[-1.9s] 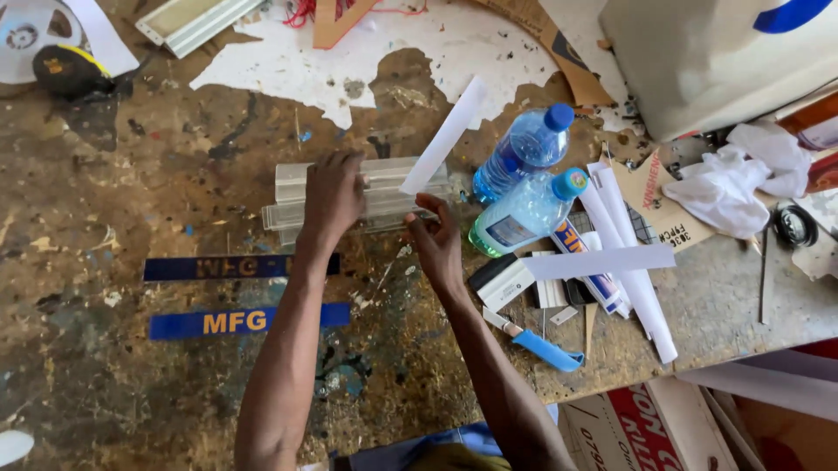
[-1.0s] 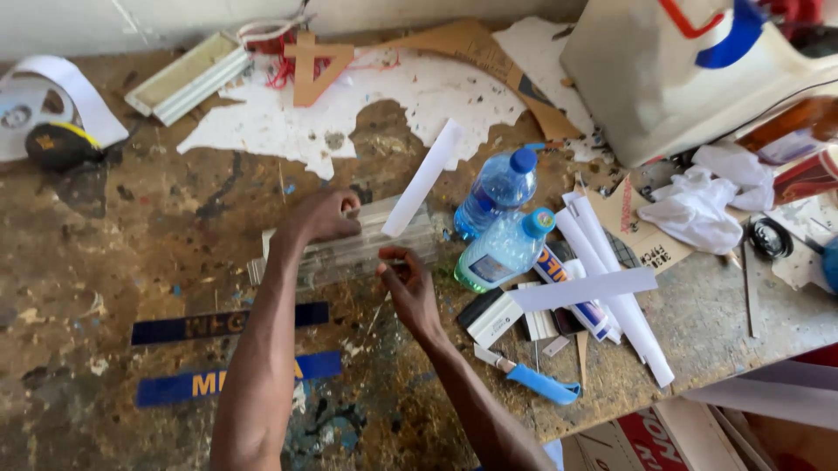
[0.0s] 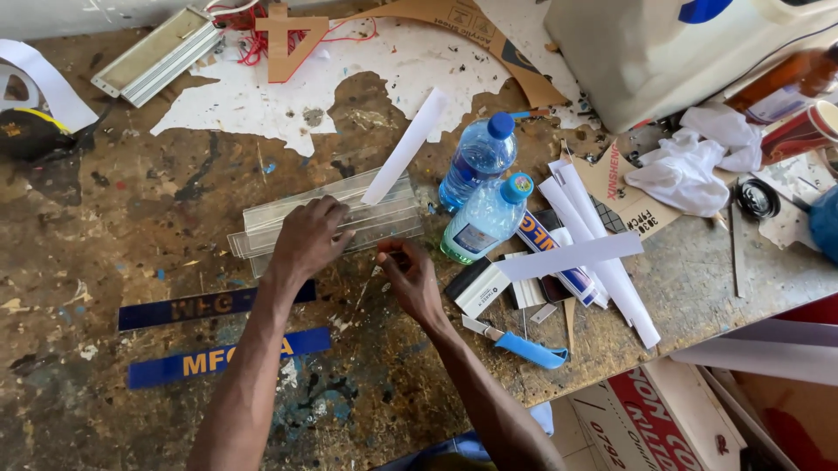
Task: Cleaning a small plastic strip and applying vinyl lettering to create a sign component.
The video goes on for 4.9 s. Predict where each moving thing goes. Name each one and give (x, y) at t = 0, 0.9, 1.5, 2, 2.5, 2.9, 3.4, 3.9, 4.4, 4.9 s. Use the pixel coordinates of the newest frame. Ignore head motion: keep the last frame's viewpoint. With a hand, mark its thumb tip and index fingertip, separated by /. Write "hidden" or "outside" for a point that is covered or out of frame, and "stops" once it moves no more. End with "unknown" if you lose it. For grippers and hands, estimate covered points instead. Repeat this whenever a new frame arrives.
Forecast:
clear plastic strip: (327, 229) (369, 319) (393, 355) (408, 378) stops
bottle of soapy liquid with light blue cap: (483, 220) (483, 220) (483, 220) (483, 220) (483, 222) (458, 224) (398, 273) (391, 286) (373, 304) (375, 302)
blue-handled knife: (517, 344) (517, 344) (510, 351) (529, 320) (553, 321) stops
left hand: (350, 231)/(345, 214) (384, 304)/(393, 292) (413, 378)/(416, 362) (433, 362)/(434, 354) (506, 266)/(448, 220) (491, 251)/(440, 216) (440, 294)/(381, 257) (437, 304)/(385, 273) (427, 316)/(370, 290) (426, 314)/(377, 292)
right hand: (380, 253)/(378, 247) (446, 301)/(443, 276) (511, 367)/(512, 353) (539, 337)/(539, 324) (534, 330)/(535, 323) (508, 340)/(509, 329) (472, 329)/(485, 322) (491, 341)/(492, 334) (498, 339)/(497, 328) (491, 343)/(483, 332)

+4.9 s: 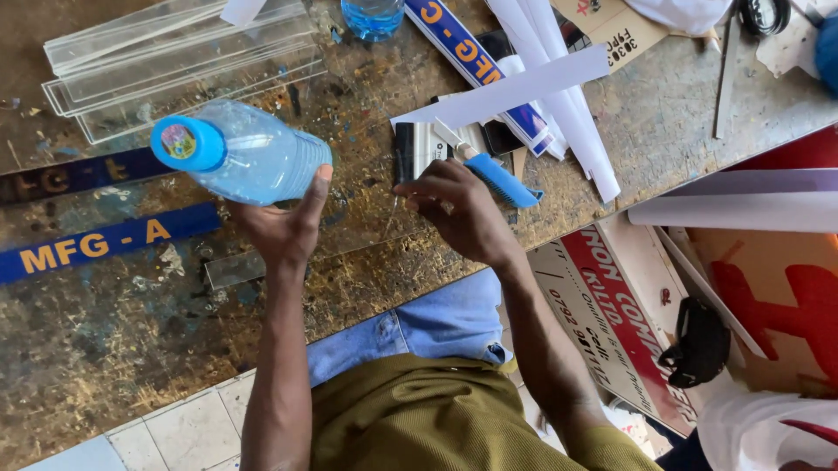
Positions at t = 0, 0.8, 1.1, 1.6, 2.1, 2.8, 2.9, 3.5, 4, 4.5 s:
bottle of soapy liquid with light blue cap: (246, 154) (274, 135) (272, 152) stops
white squeegee with black felt edge: (418, 148) (414, 145) (421, 142) (433, 125) (409, 152) (497, 153) (515, 150) (552, 153) (619, 153) (613, 154)
left hand: (329, 172)/(252, 143) (331, 171)/(233, 129) (347, 221)/(322, 204) (449, 168)/(397, 121) (407, 172)/(355, 141) (497, 168)/(467, 135) (516, 166)/(486, 132) (521, 183)/(508, 162) (740, 59)/(696, 29) (728, 22)/outside
right hand: (414, 201)/(402, 189) (412, 192)/(403, 200) (431, 176)/(424, 174) (439, 154)/(440, 155) (510, 134)/(509, 138) (659, 126)/(698, 107) (669, 122)/(709, 98) (573, 154)/(571, 140) (636, 157)/(638, 146) (630, 161)/(625, 157)

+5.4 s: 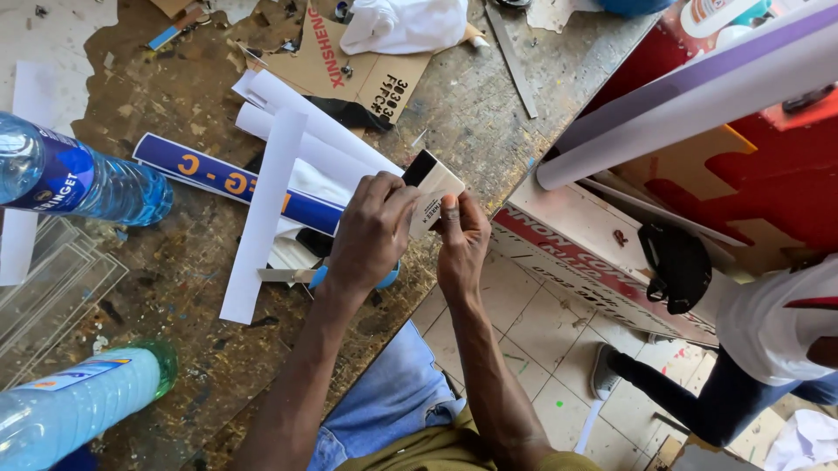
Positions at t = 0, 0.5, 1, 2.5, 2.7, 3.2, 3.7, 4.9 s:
white squeegee with black felt edge: (431, 190) (424, 189) (426, 193) (466, 232) (440, 251) (265, 369) (179, 450) (300, 330)
left hand: (414, 201)/(419, 194) (412, 183)/(418, 177) (397, 135)/(394, 123) (287, 251)/(303, 221) (268, 304)/(276, 270) (236, 441)/(242, 388) (194, 438)/(212, 446) (225, 290)/(220, 267)
right hand: (454, 203)/(446, 188) (439, 206)/(436, 189) (453, 202)/(448, 187) (455, 213)/(432, 193) (434, 225)/(398, 209) (279, 329)/(276, 318) (213, 406)/(206, 399) (334, 283)/(316, 274)

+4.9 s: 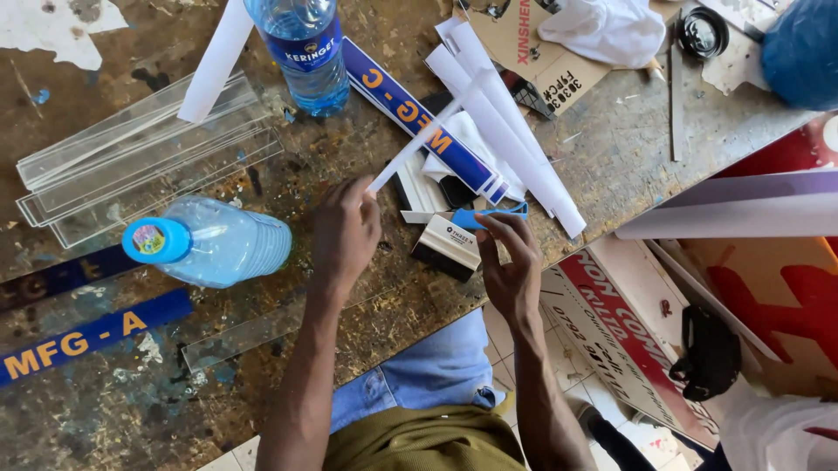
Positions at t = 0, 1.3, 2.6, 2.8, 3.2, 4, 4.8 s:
white backing paper strip: (426, 133) (451, 185) (377, 246) (386, 228) (308, 209) (76, 45) hidden
left hand: (372, 197)/(375, 175) (386, 258)/(404, 261) (372, 282)/(363, 246) (354, 308)/(334, 246) (272, 359)/(243, 325) (159, 206)/(162, 173) (192, 297)/(167, 286)
right hand: (482, 227)/(472, 212) (428, 207)/(422, 201) (388, 258)/(382, 243) (388, 246)/(384, 250) (322, 218)/(311, 185) (352, 195)/(340, 180) (447, 238)/(453, 213)

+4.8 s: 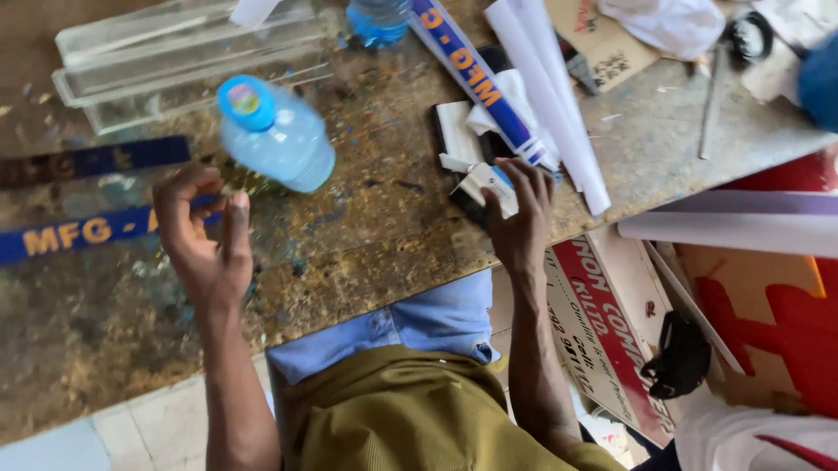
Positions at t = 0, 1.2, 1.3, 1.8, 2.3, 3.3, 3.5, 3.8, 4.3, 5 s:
bottle of soapy liquid with light blue cap: (278, 137) (421, 175) (472, 170) (378, 178) (383, 165) (312, 171) (306, 174) (312, 176) (290, 183) (310, 176)
left hand: (237, 193)/(215, 176) (387, 235)/(355, 174) (363, 258)/(354, 207) (229, 293)/(211, 266) (323, 302)/(293, 252) (249, 290)/(191, 253) (242, 285)/(207, 246) (245, 277)/(250, 247) (246, 276)/(223, 236) (268, 296)/(220, 258)
right hand: (481, 189)/(495, 163) (473, 193)/(447, 171) (496, 194)/(466, 138) (323, 227)/(418, 132) (328, 217)/(441, 145) (262, 228)/(351, 136) (265, 234)/(352, 145) (272, 234)/(354, 160) (268, 264)/(356, 175) (294, 260)/(378, 169)

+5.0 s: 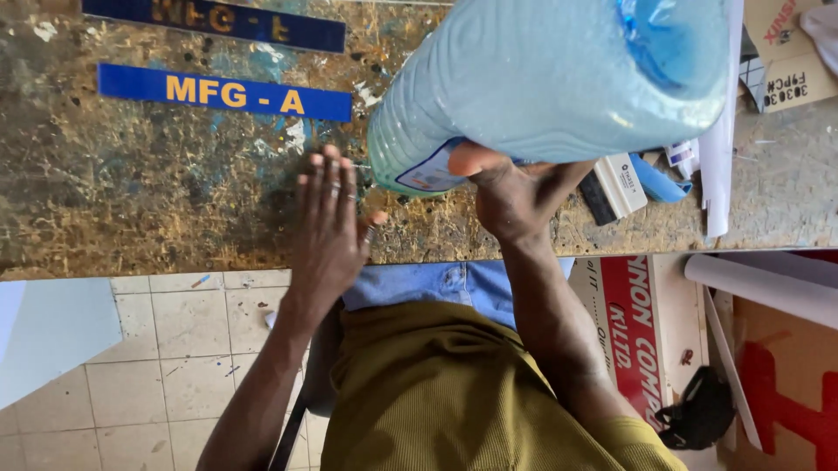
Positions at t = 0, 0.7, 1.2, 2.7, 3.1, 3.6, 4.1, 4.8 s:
bottle of soapy liquid with light blue cap: (543, 85) (681, 112) (707, 117) (778, 151) (760, 149) (735, 115) (728, 100) (733, 129)
left hand: (380, 215)/(348, 162) (470, 226)/(452, 166) (527, 234)/(503, 194) (534, 226)/(527, 164) (508, 225)/(511, 167) (511, 190)/(531, 152) (531, 217)/(531, 181) (533, 203)/(541, 160)
right hand: (465, 176)/(606, 102) (591, 177)/(750, 116) (594, 182)/(780, 160) (651, 202)/(815, 168) (655, 198)/(811, 168) (654, 167)/(780, 142) (649, 146)/(770, 112) (731, 168)/(786, 200)

